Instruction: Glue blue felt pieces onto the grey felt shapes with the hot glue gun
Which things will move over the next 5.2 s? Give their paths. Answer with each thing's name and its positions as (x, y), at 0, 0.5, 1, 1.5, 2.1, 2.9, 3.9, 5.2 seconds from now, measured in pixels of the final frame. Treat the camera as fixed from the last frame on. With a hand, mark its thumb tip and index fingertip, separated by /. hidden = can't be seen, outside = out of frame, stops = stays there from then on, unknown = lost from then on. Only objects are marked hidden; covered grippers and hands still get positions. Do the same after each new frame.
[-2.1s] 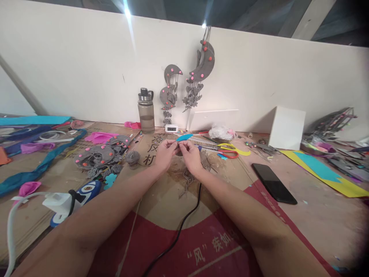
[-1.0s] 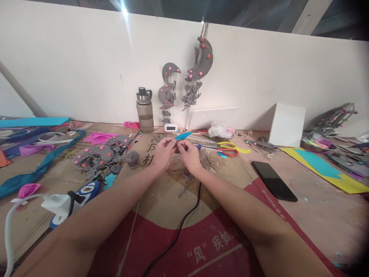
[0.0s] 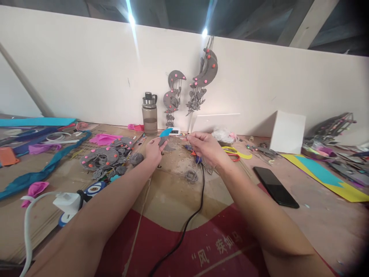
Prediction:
blue crescent partly wrapped in grey yarn: (164, 137) (164, 138) (167, 138) (168, 139) (167, 139) (170, 140) stops
blue hot glue gun: (195, 154) (195, 154) (195, 150) (198, 140) (195, 139) (187, 146) (185, 146) (189, 144)
loose coil of grey yarn: (191, 177) (176, 200) (156, 223) stops
left hand: (161, 137)/(158, 140) (161, 138)/(158, 142) (164, 138)/(162, 140) (166, 139)/(164, 142) (165, 139)/(163, 142) (169, 140)/(166, 141) (170, 140)/(169, 141) (167, 137)/(167, 139)
right hand: (187, 136)/(185, 141) (212, 106)/(202, 118) (193, 150)/(198, 154) (197, 149)/(200, 147) (191, 146)/(193, 145) (183, 151)/(185, 146) (182, 152)/(183, 145) (186, 150)/(190, 141)

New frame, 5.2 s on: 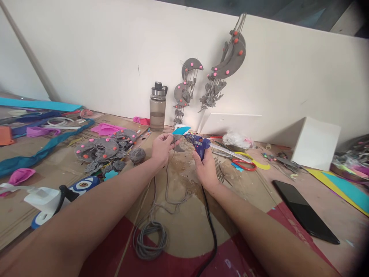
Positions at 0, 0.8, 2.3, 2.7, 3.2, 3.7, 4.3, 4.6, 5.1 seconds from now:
blue crescent partly wrapped in grey yarn: (178, 136) (178, 136) (184, 138) (192, 142) (189, 141) (190, 143) (192, 145) stops
blue hot glue gun: (199, 144) (200, 144) (201, 153) (209, 155) hidden hidden hidden hidden hidden
left hand: (175, 134)/(174, 136) (175, 134)/(174, 136) (182, 137)/(179, 138) (189, 144)/(188, 143) (187, 139)/(185, 141) (188, 141)/(184, 143) stops
right hand: (195, 151)/(200, 140) (195, 151)/(200, 140) (201, 152)/(208, 153) (186, 151)/(191, 148) (194, 148)/(192, 149) (200, 145)/(199, 147) (201, 145)/(198, 148) stops

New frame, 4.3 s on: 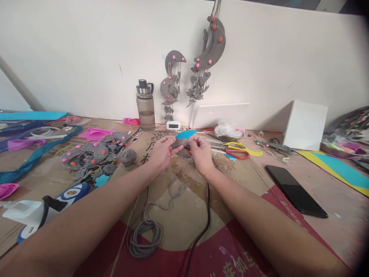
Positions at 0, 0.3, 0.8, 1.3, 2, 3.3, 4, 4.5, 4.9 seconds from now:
left hand: (177, 139)/(175, 140) (176, 139)/(175, 140) (177, 139)/(174, 141) (176, 142)/(171, 143) (176, 141)/(173, 142) (176, 141)/(172, 142) (179, 140)/(176, 140) (184, 146)/(180, 145) (179, 143)/(181, 147)

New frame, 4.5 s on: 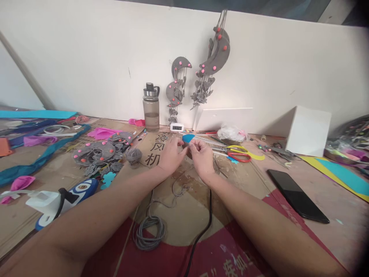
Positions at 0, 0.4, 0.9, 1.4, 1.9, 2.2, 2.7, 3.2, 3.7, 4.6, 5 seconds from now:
blue crescent partly wrapped in grey yarn: (187, 142) (184, 141) (186, 142) (186, 142) (173, 136) (168, 135) (182, 140) (182, 141) (184, 143) (178, 141) (175, 138)
left hand: (187, 148)/(183, 146) (183, 144)/(184, 148) (187, 144)/(184, 145) (186, 142)/(182, 144) (171, 137)/(167, 139) (165, 135)/(163, 135) (179, 143)/(180, 140) (180, 144)/(180, 142) (181, 145)/(181, 144) (177, 142)/(175, 143) (175, 140)/(170, 142)
right hand: (190, 143)/(189, 145) (189, 145)/(187, 145) (192, 144)/(194, 141) (192, 144)/(195, 141) (183, 147)/(180, 152) (173, 152)/(173, 161) (188, 145)/(188, 140) (189, 146)/(189, 144) (191, 147)/(190, 147) (197, 142)/(198, 136) (204, 139)/(202, 137)

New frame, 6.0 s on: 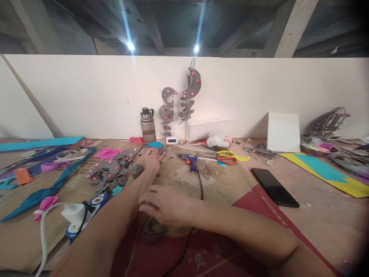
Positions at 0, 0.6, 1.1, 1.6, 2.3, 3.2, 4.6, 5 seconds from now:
blue crescent partly wrapped in grey yarn: (159, 148) (162, 147) (164, 146) (164, 147) (167, 147) stops
blue hot glue gun: (190, 159) (189, 159) (195, 145) (182, 152) stops
left hand: (159, 147)/(155, 152) (162, 148)/(159, 151) (165, 148)/(162, 151) (165, 149)/(164, 151) (168, 150)/(168, 151) stops
right hand: (139, 213)/(141, 209) (188, 161)/(195, 159) (194, 154)/(195, 150) (179, 158)/(180, 153) (179, 159)/(179, 158) stops

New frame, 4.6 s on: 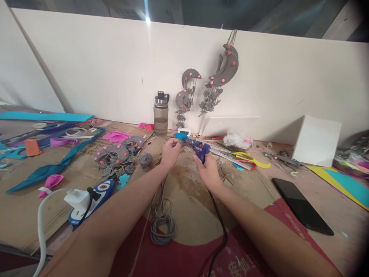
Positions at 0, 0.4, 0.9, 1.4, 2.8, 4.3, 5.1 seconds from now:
blue crescent partly wrapped in grey yarn: (182, 139) (182, 139) (180, 137) (182, 139) (195, 144) (193, 150) (192, 151)
left hand: (182, 142)/(181, 144) (182, 142)/(181, 143) (180, 140)/(176, 143) (183, 142)/(177, 144) (195, 147)/(192, 148) (192, 151)/(190, 152) (190, 150)/(191, 151)

